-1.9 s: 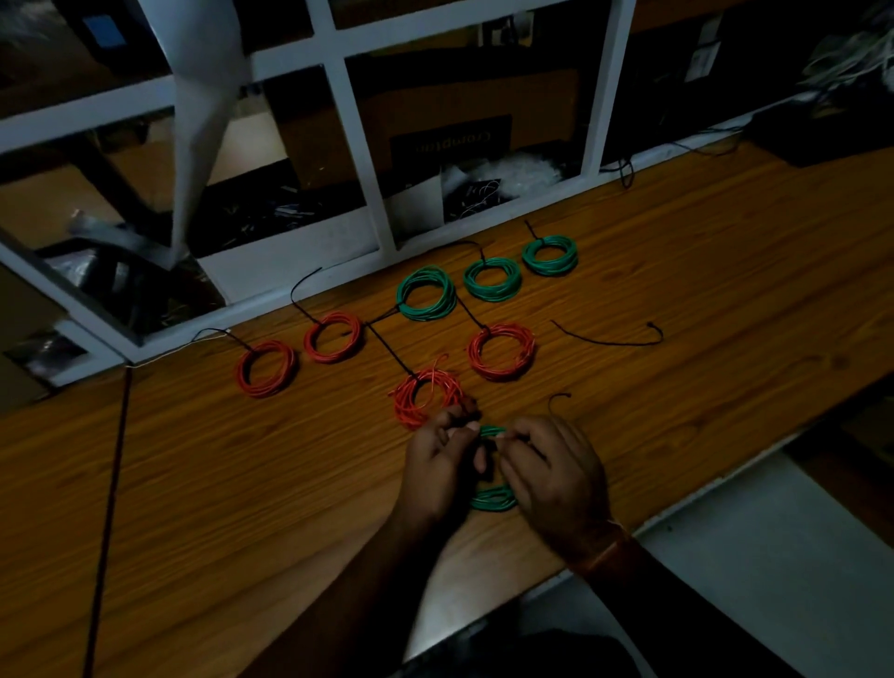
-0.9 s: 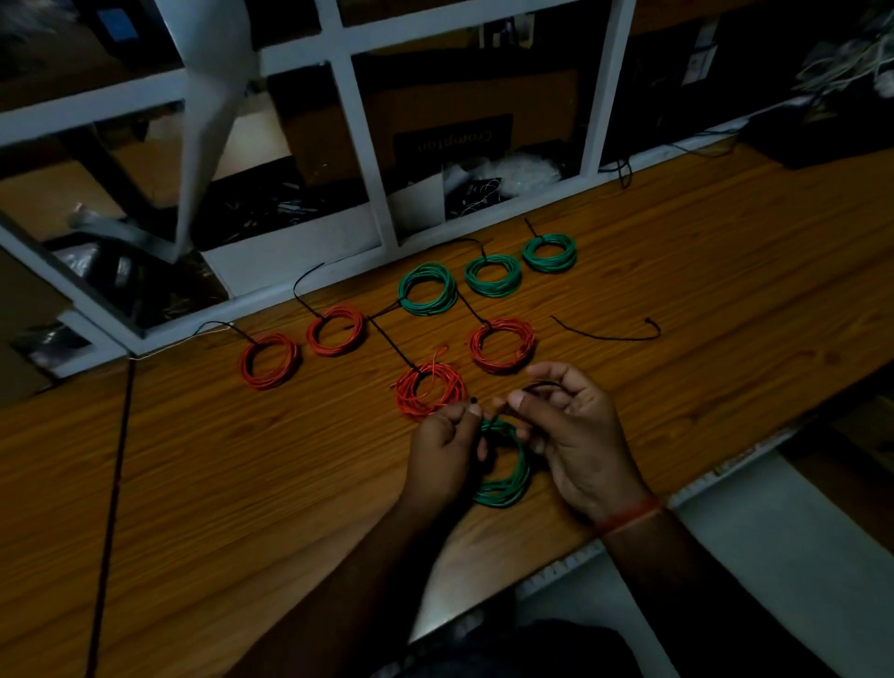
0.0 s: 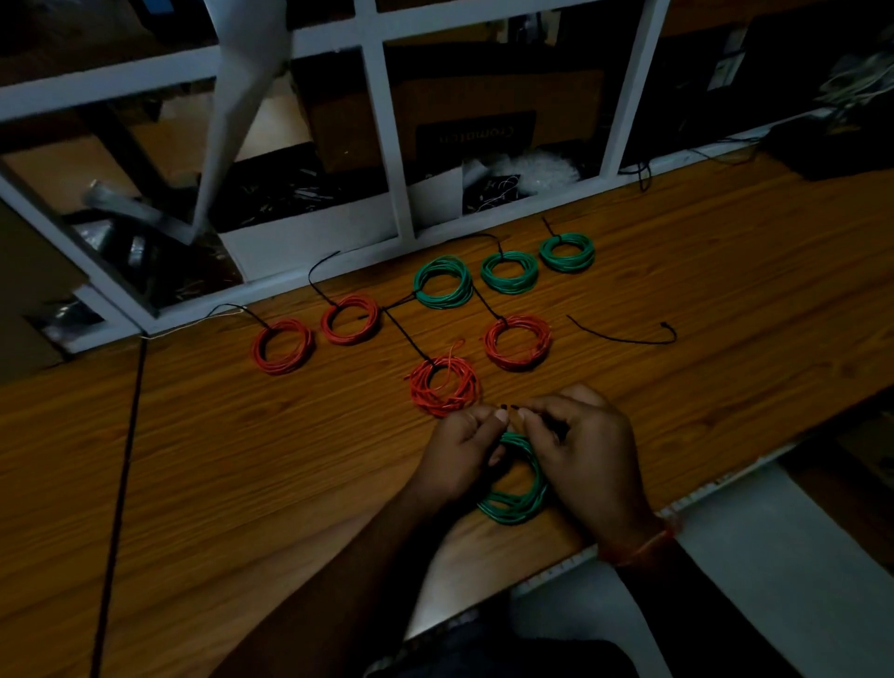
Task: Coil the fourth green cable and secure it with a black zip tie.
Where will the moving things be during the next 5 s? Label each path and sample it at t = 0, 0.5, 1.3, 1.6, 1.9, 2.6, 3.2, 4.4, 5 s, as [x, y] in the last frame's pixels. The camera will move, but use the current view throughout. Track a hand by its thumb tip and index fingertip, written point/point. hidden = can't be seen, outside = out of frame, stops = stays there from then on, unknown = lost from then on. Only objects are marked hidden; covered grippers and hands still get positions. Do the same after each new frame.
green cable coil: [510, 478] [510, 479] [515, 483] [517, 489] [523, 498] [495, 474] [373, 427] [371, 420] [372, 416]
black zip tie: [511, 410] [508, 410] [519, 417] [520, 418] [525, 401] [497, 357] [321, 371] [331, 358] [331, 354]
left hand: [505, 410]/[500, 448] [503, 410]/[506, 444] [510, 413]/[519, 446] [515, 421]/[523, 454] [518, 432]/[530, 462] [486, 421]/[504, 428] [336, 388]/[361, 382] [337, 376]/[354, 379] [343, 379]/[346, 368]
right hand: [527, 413]/[522, 406] [523, 410]/[518, 409] [521, 390]/[527, 417] [511, 401]/[526, 409] [539, 344]/[533, 353] [517, 286]/[511, 300] [377, 399]/[366, 369] [375, 405]/[366, 405] [369, 395]/[377, 376]

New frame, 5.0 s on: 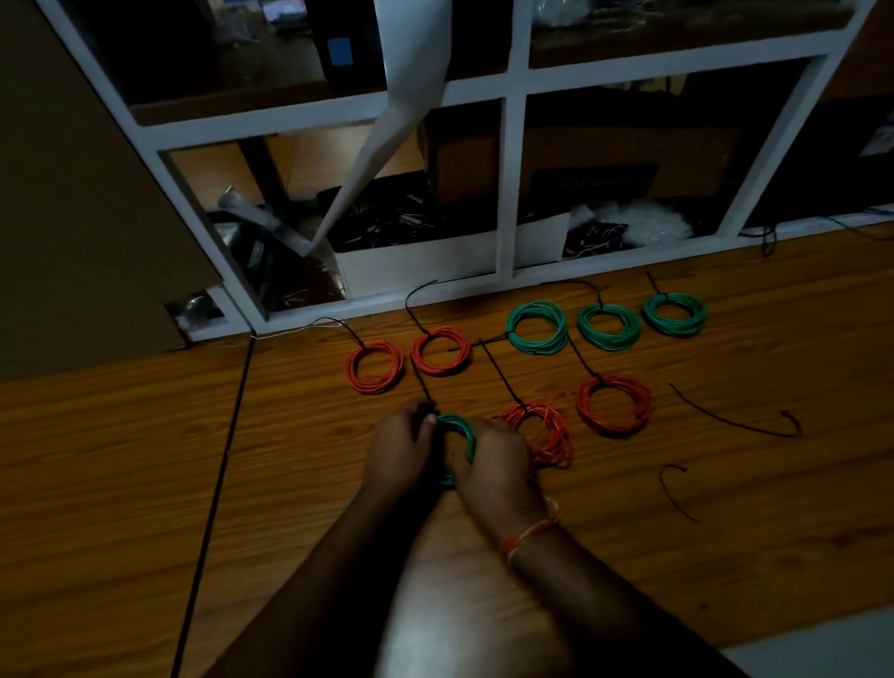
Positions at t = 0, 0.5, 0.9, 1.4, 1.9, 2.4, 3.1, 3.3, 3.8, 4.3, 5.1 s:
left hand: [432, 413]/[434, 401] [448, 413]/[447, 391] [475, 420]/[478, 401] [239, 515]/[250, 497] [386, 464]/[374, 433] [468, 447]/[420, 399] [451, 463]/[439, 458] [461, 468]/[438, 460] [462, 458]/[410, 418] [464, 470]/[405, 405] [456, 452]/[404, 407]
right hand: [457, 436]/[465, 416] [533, 419]/[522, 403] [543, 421]/[530, 408] [309, 510]/[299, 504] [461, 379]/[461, 378] [461, 410]/[463, 409] [474, 394]/[467, 394] [467, 401]/[465, 406] [461, 416]/[461, 422] [454, 438]/[458, 399] [460, 416]/[460, 395]

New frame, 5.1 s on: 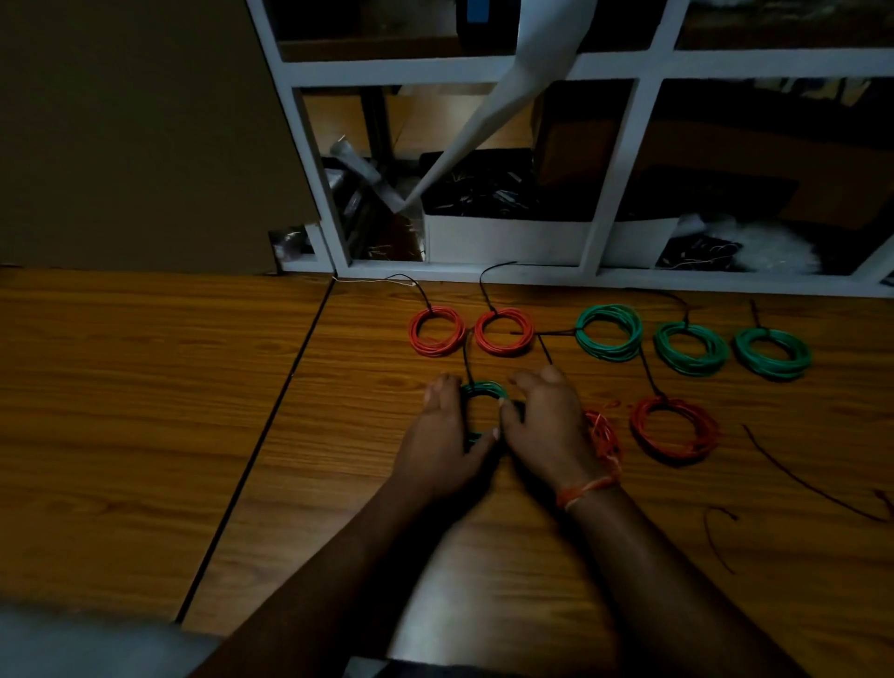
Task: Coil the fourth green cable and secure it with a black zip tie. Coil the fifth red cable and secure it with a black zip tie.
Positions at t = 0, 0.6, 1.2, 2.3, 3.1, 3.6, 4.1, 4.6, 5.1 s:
untidy red cable coil: [598, 440] [594, 441] [593, 433] [587, 435] [561, 424] stops
left hand: [494, 429]/[455, 374] [589, 471]/[583, 456] [593, 458]/[578, 450] [587, 458]/[586, 436] [525, 426]/[523, 399] [78, 481]/[67, 441] outside outside outside
right hand: [506, 396]/[511, 377] [614, 441]/[605, 429] [602, 471]/[599, 439] [617, 459]/[617, 429] [573, 435]/[558, 395] [162, 462]/[135, 409] outside outside outside

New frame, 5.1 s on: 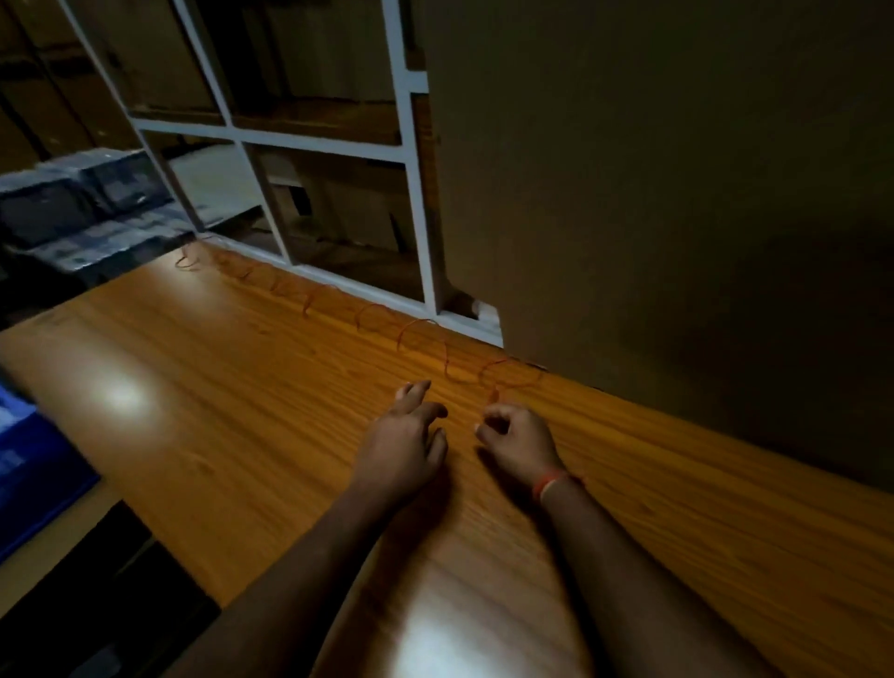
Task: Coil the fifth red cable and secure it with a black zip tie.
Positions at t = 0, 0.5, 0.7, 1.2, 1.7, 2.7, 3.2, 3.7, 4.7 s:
long loose red cable: [384, 328] [483, 400] [484, 440] [700, 651] outside [507, 612] outside outside outside
left hand: [444, 430]/[446, 409] [496, 446]/[508, 424] [535, 473]/[548, 440] outside outside [459, 426]/[438, 387] [427, 535]/[393, 517] outside unknown
right hand: [476, 426]/[481, 410] [660, 505]/[633, 472] [741, 570]/[709, 531] outside unknown

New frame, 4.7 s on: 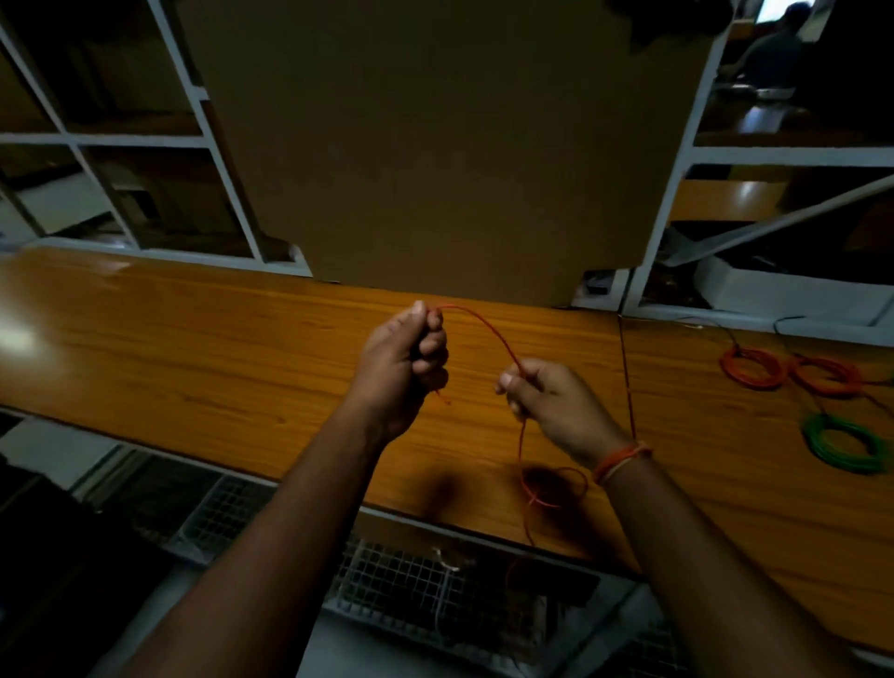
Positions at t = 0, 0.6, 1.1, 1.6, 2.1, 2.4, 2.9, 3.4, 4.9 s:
long loose red cable: [517, 384] [417, 375] [481, 356] [473, 355] [452, 351] [449, 345] [459, 343] [475, 402] [449, 341]
left hand: [423, 305]/[437, 324] [384, 305]/[412, 308] [462, 324]/[479, 349] [446, 296]/[444, 317] [425, 300]/[427, 311] [411, 304]/[416, 312] [425, 326]/[429, 347] [462, 371]/[447, 390] [413, 301]/[415, 324]
right hand: [504, 374]/[498, 393] [426, 452]/[442, 458] [483, 321]/[489, 336] [501, 333]/[484, 337] [425, 409]/[441, 381] [453, 395]/[444, 410] [580, 332]/[561, 346] [521, 375]/[509, 367] [510, 412]/[507, 387]

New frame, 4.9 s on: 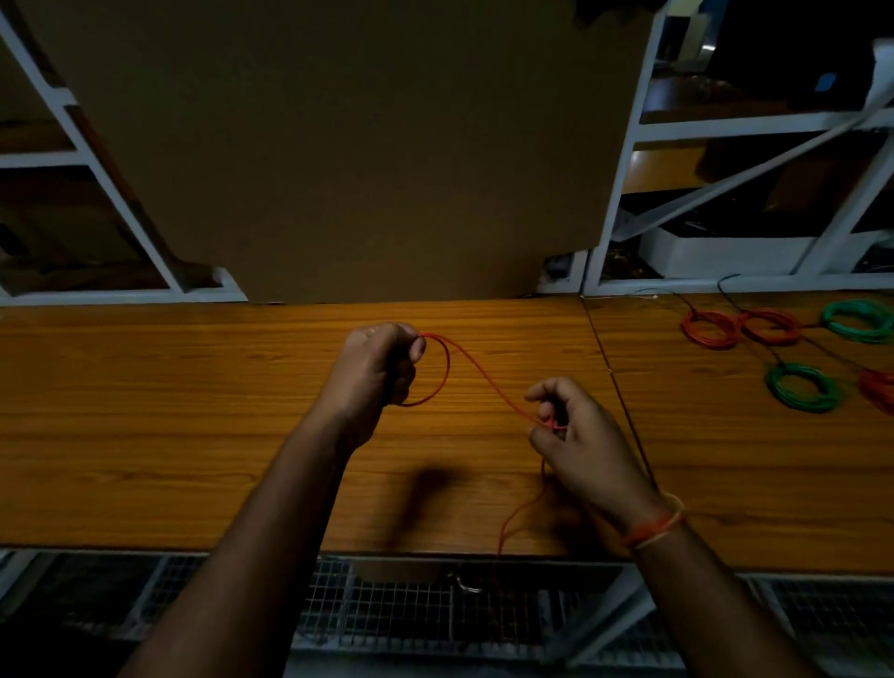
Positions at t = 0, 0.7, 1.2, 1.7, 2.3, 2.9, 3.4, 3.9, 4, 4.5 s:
long loose red cable: [454, 366] [664, 562] outside outside outside outside outside outside outside outside
left hand: [407, 329]/[419, 357] [694, 581]/[719, 661] outside outside outside outside outside outside outside outside
right hand: [529, 430]/[523, 404] [674, 522]/[697, 541] [817, 643]/outside [827, 608]/[795, 596] outside outside outside outside outside outside

